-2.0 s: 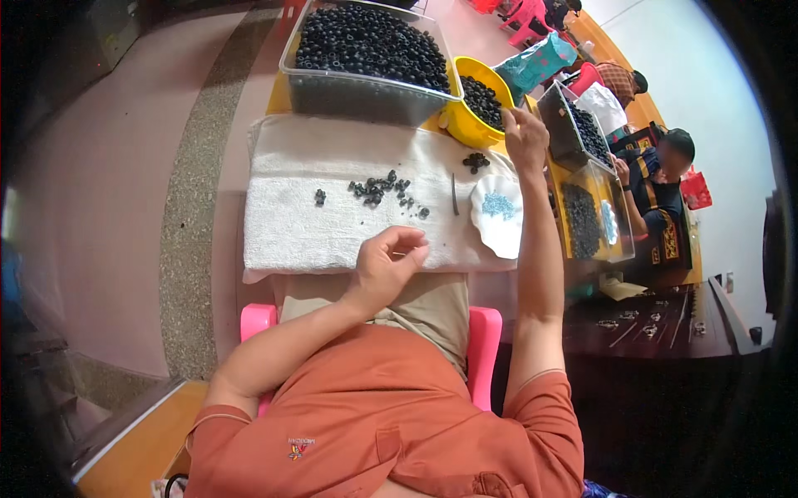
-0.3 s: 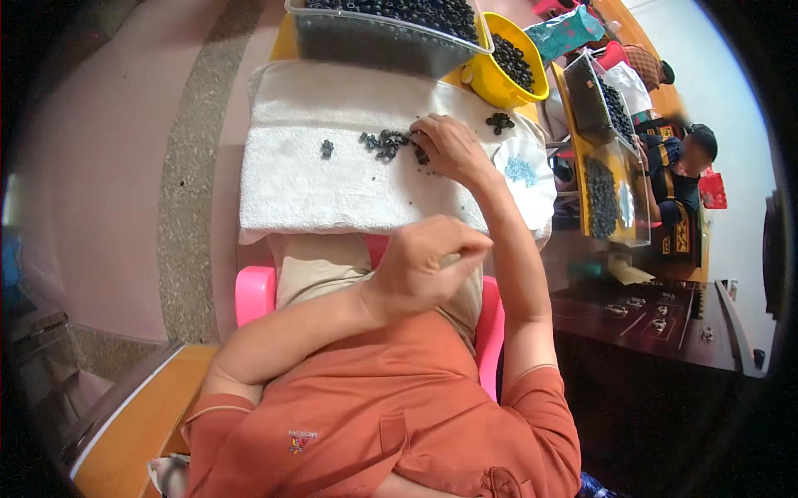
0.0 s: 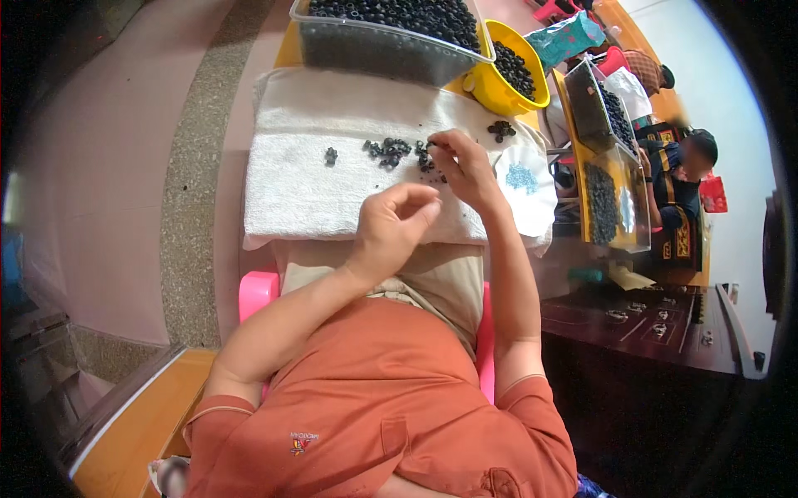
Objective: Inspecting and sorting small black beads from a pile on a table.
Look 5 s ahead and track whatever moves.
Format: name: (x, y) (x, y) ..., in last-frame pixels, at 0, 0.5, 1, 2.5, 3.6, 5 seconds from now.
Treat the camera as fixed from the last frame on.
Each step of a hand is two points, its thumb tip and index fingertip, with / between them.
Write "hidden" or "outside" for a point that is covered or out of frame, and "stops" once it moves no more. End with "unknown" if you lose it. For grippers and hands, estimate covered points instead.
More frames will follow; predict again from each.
small black ring-shaped bead: (431, 146) (427, 186) (430, 196) (435, 214) stops
left hand: (438, 207)/(438, 199) (423, 191)/(426, 187) (423, 198)/(425, 195) (430, 211)/(430, 204) (429, 211)/(428, 208) (432, 215)/(430, 212)
right hand: (437, 151)/(434, 141) (431, 198)/(429, 186) (430, 212)/(432, 198) (519, 189)/(522, 181) (513, 197)/(514, 189) (522, 197)/(522, 190)

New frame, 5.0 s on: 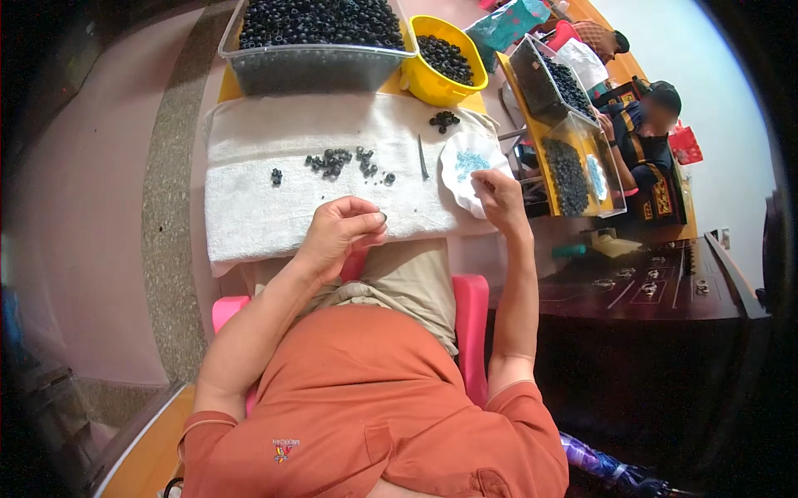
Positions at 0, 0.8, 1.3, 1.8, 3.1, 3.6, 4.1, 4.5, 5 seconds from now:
small black ring-shaped bead: (384, 217) (393, 229) (397, 234) (390, 220) (382, 212) (381, 209) (384, 212) stops
small black bead: hidden (371, 170) (371, 170) (371, 170) (386, 167) (394, 180) (388, 208) stops
tiny light blue bead: (474, 178) (395, 228) (398, 232) hidden hidden hidden hidden hidden hidden
left hand: (378, 216)/(376, 214) (385, 225)/(383, 220) (389, 232)/(386, 224) (383, 221)/(378, 219) (375, 209)/(370, 207) (374, 208)/(370, 206) (374, 209)/(371, 206) (378, 213)/(375, 210) (379, 216)/(376, 213)
right hand: (475, 183)/(473, 176) (400, 228)/(397, 226) (402, 236)/(401, 230) (391, 231)/(392, 221) (390, 173)/(388, 162) (396, 188)/(394, 179) (393, 214)/(388, 208) (394, 214)/(388, 212) (392, 216)/(386, 214)

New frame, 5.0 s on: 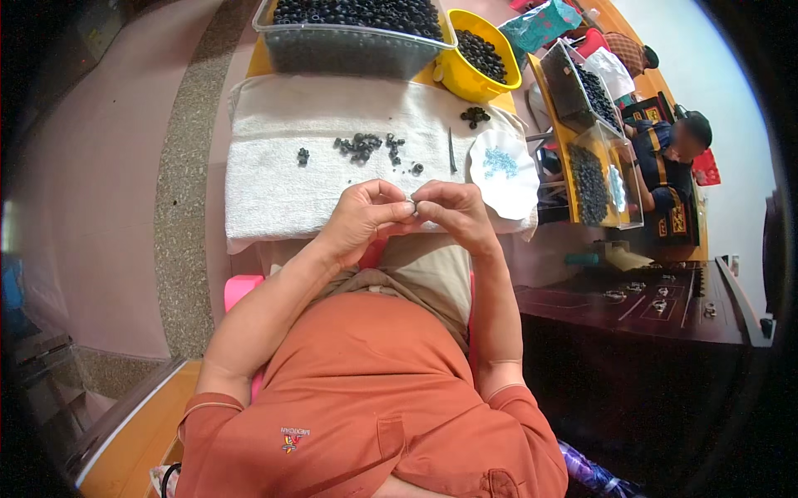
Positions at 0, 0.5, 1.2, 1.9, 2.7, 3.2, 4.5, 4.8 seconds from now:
small black ring-shaped bead: (414, 205) (413, 205) (414, 206) (408, 200) (437, 177) hidden hidden hidden
small black bead: (416, 203) (416, 204) (417, 204) (409, 200) (438, 177) hidden hidden hidden
right hand: (420, 207)/(413, 203) (419, 211)/(414, 200) (419, 215)/(414, 198) (406, 210)/(410, 194) (435, 185)/(443, 168) (514, 76)/(529, 61) outside/(679, 480) (562, 153)/(564, 148)

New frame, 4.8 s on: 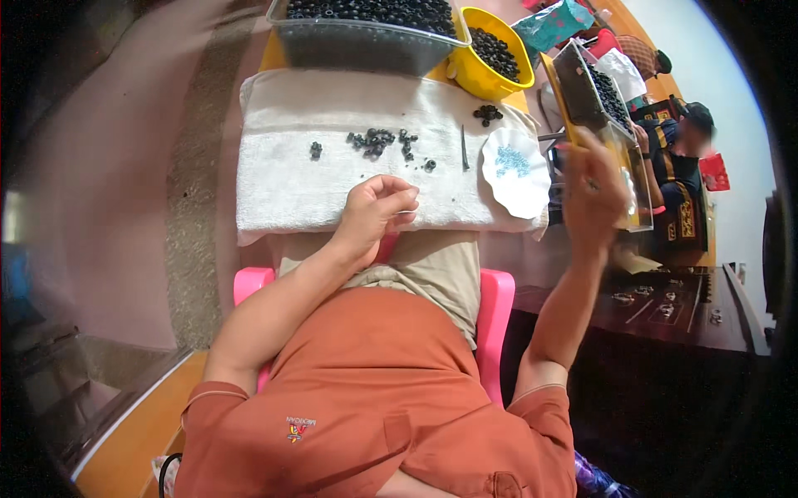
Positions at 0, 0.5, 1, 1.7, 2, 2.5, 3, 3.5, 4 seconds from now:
small black ring-shaped bead: (429, 164) (429, 164) (429, 172) (429, 184) (430, 190) (430, 201) (430, 201) (432, 206) hidden
right hand: (577, 153)/(579, 148) (450, 174)/(447, 160) (431, 184)/(434, 171) (422, 214)/(420, 195) (419, 215)/(423, 202) (430, 211)/(433, 198) (510, 185)/(508, 176) (507, 180)/(506, 176) (504, 178)/(503, 173)

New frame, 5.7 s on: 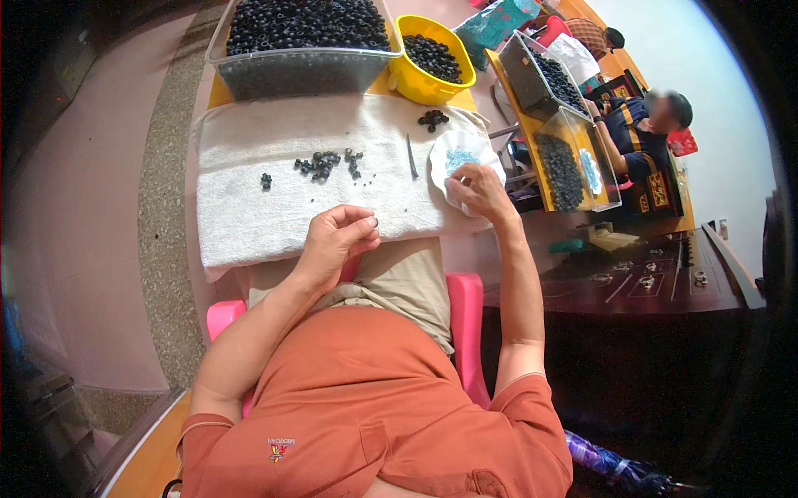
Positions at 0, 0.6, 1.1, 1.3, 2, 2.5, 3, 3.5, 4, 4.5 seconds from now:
small black bead: hidden hidden hidden hidden (358, 156) (358, 156) (358, 156) (358, 156) (366, 161) (380, 174)
left hand: (371, 220)/(373, 218) (370, 218)/(372, 216) (370, 219)/(372, 217) (371, 220)/(372, 217) (384, 232)/(379, 226) (384, 233)/(379, 229) (371, 214)/(367, 214) (370, 209)/(371, 203) stops
right hand: (457, 185)/(456, 182) (458, 189)/(456, 188) (452, 203)/(451, 199) (452, 206)/(452, 201) (396, 223)/(392, 232) (393, 232)/(384, 232) (379, 226)/(377, 211) (381, 157)/(376, 147) (376, 164)/(375, 158) (390, 174)/(385, 169)

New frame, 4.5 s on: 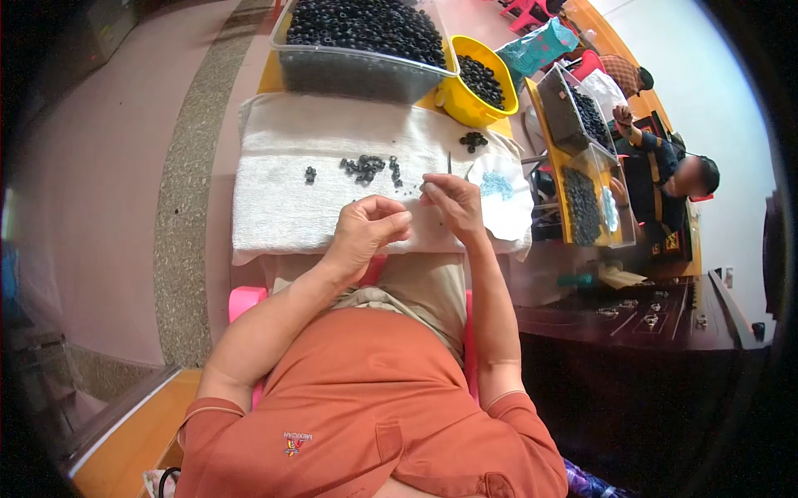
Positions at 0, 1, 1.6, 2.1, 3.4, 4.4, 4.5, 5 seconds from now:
small black bead: (424, 186) (434, 189) hidden hidden (432, 204) (420, 225) stops
right hand: (428, 187)/(424, 182) (436, 191)/(428, 186) (431, 197)/(429, 194) (426, 204)/(427, 195) (438, 202)/(431, 197) (424, 227)/(422, 225) (424, 228)/(422, 227) (422, 228)/(418, 230)

